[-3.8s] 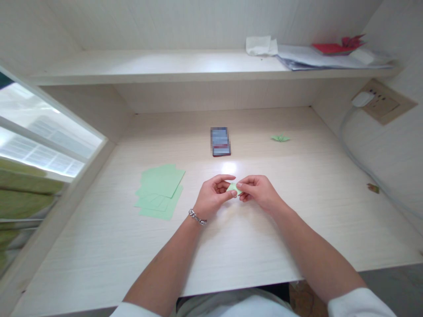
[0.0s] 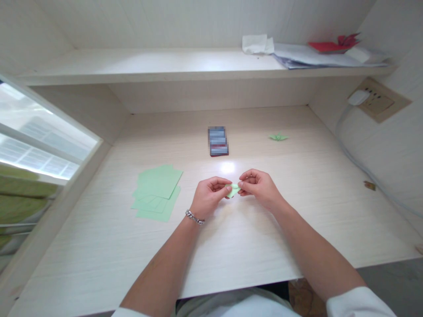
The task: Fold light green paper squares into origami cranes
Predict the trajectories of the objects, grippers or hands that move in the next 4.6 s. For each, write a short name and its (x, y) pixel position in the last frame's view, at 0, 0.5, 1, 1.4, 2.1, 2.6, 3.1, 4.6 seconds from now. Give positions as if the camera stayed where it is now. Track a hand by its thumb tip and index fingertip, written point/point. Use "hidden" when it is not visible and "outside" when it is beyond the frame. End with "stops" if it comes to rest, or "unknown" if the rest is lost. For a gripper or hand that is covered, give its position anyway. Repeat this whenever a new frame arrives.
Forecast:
partly folded light green origami paper: (233, 189) (233, 191) (232, 192) (231, 193) (233, 194) (233, 192) (231, 189) (224, 188)
right hand: (238, 184)/(241, 181) (236, 188)/(239, 185) (235, 189)/(240, 186) (234, 189)/(240, 186) (234, 189)/(240, 184) (237, 187)/(242, 181) (238, 186)/(238, 188) (246, 187)/(243, 189)

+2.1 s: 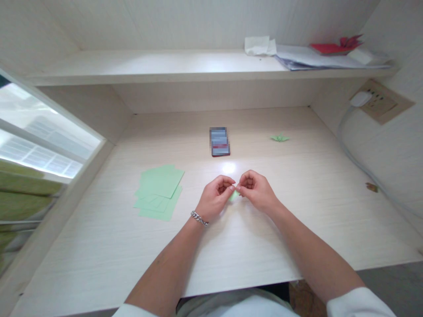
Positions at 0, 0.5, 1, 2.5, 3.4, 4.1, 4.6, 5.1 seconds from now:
partly folded light green origami paper: (234, 195) (234, 192) (232, 189) (226, 188) (238, 189) (237, 183) (235, 181) (235, 179)
right hand: (236, 189)/(241, 184) (239, 187)/(243, 181) (240, 186)/(239, 188) (247, 187)/(245, 189) (243, 184)/(244, 188) (237, 183)/(237, 185) (237, 182)/(235, 174) (236, 188)/(232, 171)

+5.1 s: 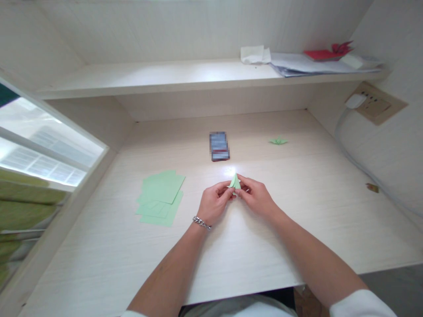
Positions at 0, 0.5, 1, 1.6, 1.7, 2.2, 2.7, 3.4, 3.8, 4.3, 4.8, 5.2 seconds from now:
partly folded light green origami paper: (235, 183) (234, 182) (234, 182) (232, 188) (234, 192) (234, 188) stops
left hand: (235, 190)/(236, 183) (233, 186)/(236, 183) (230, 185)/(233, 185) (231, 186)/(231, 189) (232, 188)/(231, 191) (236, 194)/(234, 186) (230, 186)/(221, 181) (235, 191)/(231, 188) (237, 194)/(231, 189) (233, 191)/(234, 189) (232, 192)/(231, 188) (226, 192)/(227, 188)
right hand: (237, 191)/(232, 175) (238, 188)/(233, 174) (239, 181)/(234, 181) (237, 187)/(237, 190) (238, 187)/(237, 188) (238, 186)/(236, 182) (237, 188)/(237, 186) (239, 186)/(234, 188) (238, 185)/(233, 186) (239, 185)/(234, 181) (238, 189)/(236, 182) (238, 191)/(236, 185)

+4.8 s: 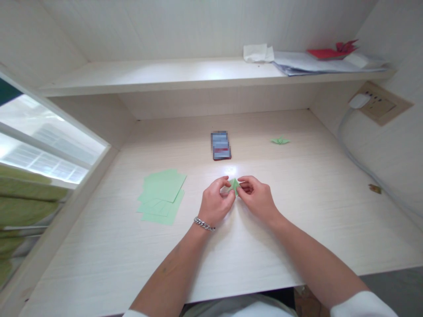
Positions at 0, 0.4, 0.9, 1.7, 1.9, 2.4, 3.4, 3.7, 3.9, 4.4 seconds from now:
partly folded light green origami paper: (234, 186) (233, 187) (232, 187) (228, 187) (228, 187) (228, 188) (233, 190) (226, 190) stops
left hand: (233, 192)/(232, 187) (227, 191)/(228, 188) (230, 189)/(230, 188) (224, 188)/(228, 183) (225, 188)/(228, 182) (224, 190)/(227, 182) (232, 188)/(229, 179) (228, 187)/(229, 182) (227, 188)/(229, 185) (228, 190)/(230, 186)
right hand: (239, 189)/(237, 182) (239, 191)/(238, 184) (239, 192)/(235, 186) (240, 193)/(236, 190) (239, 194)/(235, 191) (240, 194)/(236, 190) (238, 191)/(236, 186) (232, 190)/(232, 188) (235, 186)/(232, 183) (231, 194)/(230, 187)

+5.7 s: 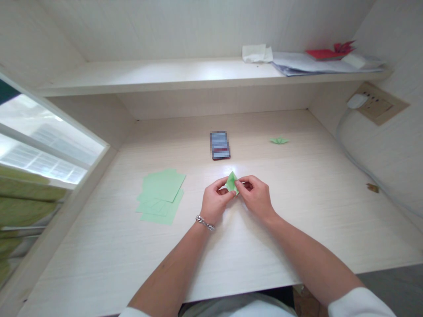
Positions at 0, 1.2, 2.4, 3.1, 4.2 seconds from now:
partly folded light green origami paper: (231, 183) (231, 183) (237, 189) stops

